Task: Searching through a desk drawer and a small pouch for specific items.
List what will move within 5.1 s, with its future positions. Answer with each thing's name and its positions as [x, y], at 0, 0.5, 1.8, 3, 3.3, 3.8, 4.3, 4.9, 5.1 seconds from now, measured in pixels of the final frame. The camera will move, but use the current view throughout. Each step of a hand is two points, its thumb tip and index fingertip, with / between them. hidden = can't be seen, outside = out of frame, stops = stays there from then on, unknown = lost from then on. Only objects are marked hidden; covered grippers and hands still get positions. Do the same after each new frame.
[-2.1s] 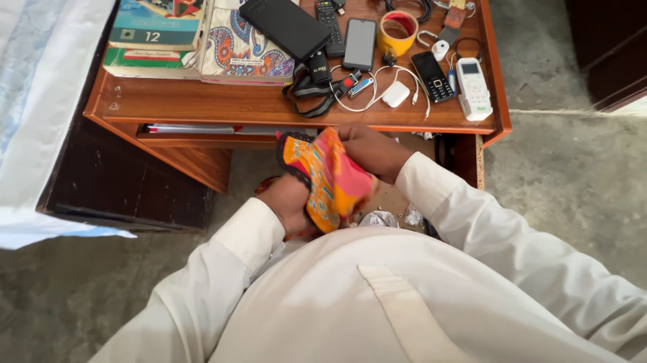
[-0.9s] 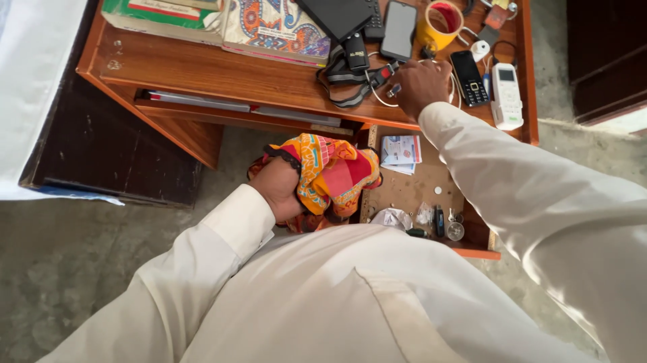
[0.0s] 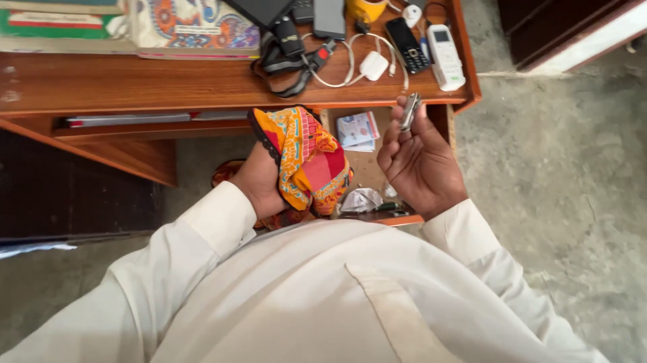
orange and red patterned cloth: [305, 161] [325, 155] [340, 168] [326, 163] [327, 162] [328, 160] [336, 165] stops
silver and blue nail clipper: [409, 112] [427, 98] [374, 124] [359, 118] [360, 119] [349, 118] [363, 123] [370, 125] [369, 126]
left hand: [291, 120]/[324, 131] [316, 115]/[344, 125] [345, 147]/[360, 146] [324, 129]/[346, 140] [325, 126]/[343, 130] [338, 137]/[344, 159] [341, 147]/[352, 159] [346, 141]/[359, 160] [337, 143]/[346, 162]
right hand: [419, 109]/[399, 101] [447, 94]/[413, 80] [373, 121]/[370, 123] [375, 119]/[369, 114] [377, 118]/[369, 116] [358, 134]/[345, 133] [362, 132]/[353, 127] [366, 132]/[367, 130] [366, 128]/[363, 124]

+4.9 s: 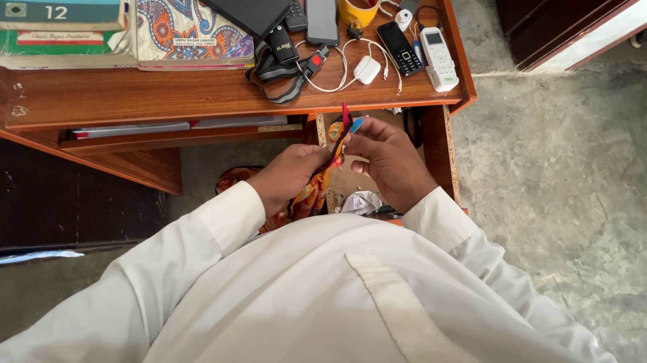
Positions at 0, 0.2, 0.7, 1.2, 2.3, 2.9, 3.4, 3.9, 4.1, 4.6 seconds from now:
orange and red patterned cloth: [321, 176] [321, 172] [323, 171] [322, 174] [331, 173] [346, 168] [366, 141] [394, 182] [393, 187] [392, 195]
silver and blue nail clipper: [352, 131] [350, 132] [350, 134] [359, 129] [360, 142] [383, 126] [388, 194] hidden hidden hidden
left hand: [330, 147]/[343, 166] [322, 148]/[331, 167] [324, 148]/[340, 159] [322, 153]/[338, 164] [333, 157]/[346, 173] [347, 163]/[354, 176] [371, 152]/[369, 156] [391, 201]/[383, 189] [394, 204]/[385, 191] [392, 205]/[384, 196]
right hand: [349, 138]/[350, 136] [348, 134]/[346, 130] [348, 137]/[345, 130] [365, 127]/[363, 117] [368, 131]/[369, 132] [378, 137]/[371, 128] [383, 179]/[382, 180] [399, 198]/[388, 185] [399, 202]/[387, 189] [398, 202]/[388, 195]

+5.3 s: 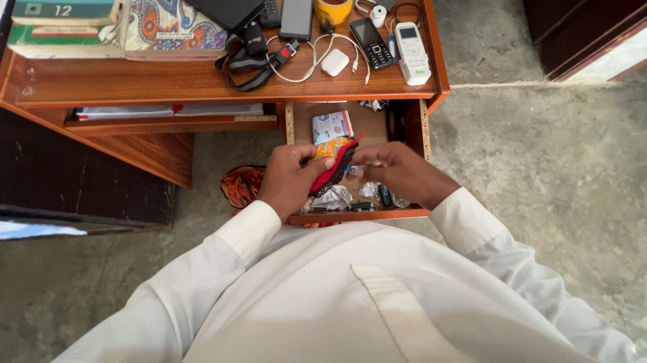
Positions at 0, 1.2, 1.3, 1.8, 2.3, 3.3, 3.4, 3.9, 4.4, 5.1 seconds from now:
orange and red patterned cloth: [334, 159] [338, 175] [340, 172] [340, 173] [329, 155] [347, 154] [348, 159] [346, 163] [340, 167] [342, 172]
silver and blue nail clipper: [350, 170] [365, 149] [369, 147] [372, 148] [389, 142] [381, 145] [379, 148] [378, 143] [364, 156] [380, 149]
left hand: [332, 161]/[332, 160] [343, 178]/[344, 173] [343, 175]/[346, 178] [342, 168]/[335, 185] [330, 142]/[326, 163] [344, 149]/[338, 165] [344, 151]/[338, 169] [344, 159]/[342, 174] [342, 159]/[340, 179] [341, 165]/[342, 177]
right hand: [356, 175]/[344, 168] [362, 156]/[358, 159] [362, 156]/[361, 158] [363, 151]/[359, 151] [408, 130]/[405, 132] [368, 155]/[358, 146] [368, 154]/[357, 148] [372, 147]/[365, 143] [359, 163]/[357, 153] [378, 150]/[379, 142]

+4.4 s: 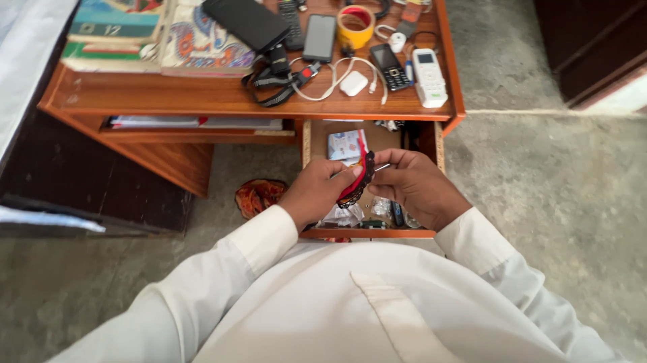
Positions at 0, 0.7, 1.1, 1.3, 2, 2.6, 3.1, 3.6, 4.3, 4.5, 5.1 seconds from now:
orange and red patterned cloth: [357, 177] [358, 182] [362, 177] [368, 177] [353, 176] [348, 178] [354, 187] [352, 187] [346, 185] [351, 172] [355, 197]
silver and blue nail clipper: [380, 167] [396, 161] [397, 160] [393, 164] [389, 167] [379, 178] [385, 190] [388, 194] [400, 206] [396, 207] [384, 209]
left hand: [359, 170]/[356, 189] [357, 176]/[358, 188] [360, 171]/[362, 182] [366, 170]/[366, 187] [358, 167]/[352, 179] [354, 173]/[346, 179] [359, 180]/[352, 188] [363, 179]/[354, 195] [357, 175]/[351, 189] [364, 158]/[365, 173] [362, 188]/[368, 189]
right hand: [376, 174]/[373, 164] [394, 162]/[395, 155] [393, 163]/[387, 159] [389, 170]/[384, 164] [384, 169]/[381, 163] [376, 179]/[376, 172] [379, 190]/[381, 185] [396, 195]/[397, 194] [415, 199]/[408, 195] [394, 212]/[391, 200] [359, 199]/[368, 194]

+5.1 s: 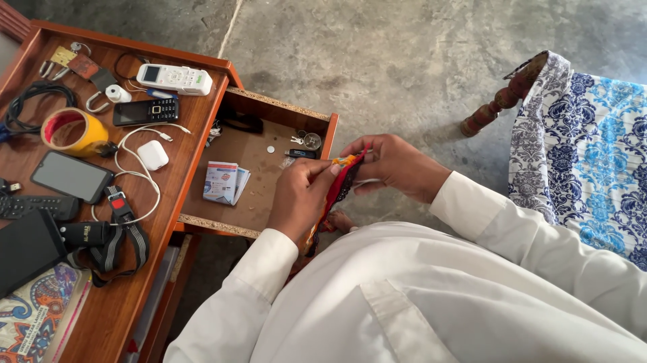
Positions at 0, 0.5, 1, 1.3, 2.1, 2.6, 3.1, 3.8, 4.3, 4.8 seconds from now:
orange and red patterned cloth: [342, 179] [341, 175] [340, 174] [325, 175] [334, 196] [328, 185] [312, 187] [327, 203] stops
silver and blue nail clipper: [366, 153] [374, 153] [377, 133] [372, 145] [352, 175] [364, 180] [342, 152] [336, 149] [326, 155] [334, 156]
left hand: [336, 169]/[334, 164] [336, 169]/[333, 170] [337, 167]/[334, 171] [322, 157]/[323, 160] [345, 175]/[334, 179] [330, 161]/[320, 152] [309, 155]/[308, 157] [338, 183]/[331, 186] [336, 184]/[329, 184] [334, 189]/[334, 183]
right hand: [349, 177]/[342, 165] [359, 162]/[355, 155] [376, 134]/[372, 128] [381, 134]/[371, 121] [354, 160]/[337, 157] [356, 161]/[343, 158] [351, 142]/[339, 143] [347, 136]/[345, 139] [331, 145]/[336, 151] [334, 156]/[328, 161]

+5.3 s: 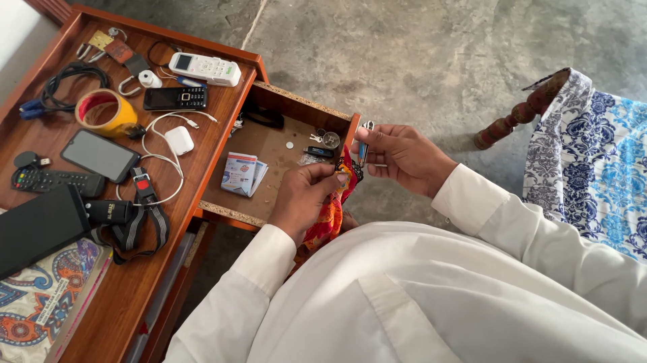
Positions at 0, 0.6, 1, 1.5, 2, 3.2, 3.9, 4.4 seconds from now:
orange and red patterned cloth: [335, 200] [325, 201] [325, 205] [333, 218] [312, 215] [325, 260] [317, 248] [290, 232]
silver and blue nail clipper: [364, 143] [354, 161] [345, 169] [362, 198] [334, 175] [312, 198] [320, 206] [332, 217]
left hand: [344, 177]/[346, 176] [318, 164]/[326, 167] [314, 166]/[316, 166] [330, 183]/[329, 177] [293, 181]/[296, 184] [307, 250]/[310, 255] [292, 240]/[293, 247] [241, 251]/[254, 233]
right hand: [364, 130]/[362, 142] [358, 143]/[347, 149] [346, 165]/[334, 159] [350, 190]/[343, 187] [335, 169]/[324, 166] [317, 200]/[309, 201] [326, 230]/[296, 236] [266, 181]/[267, 188]

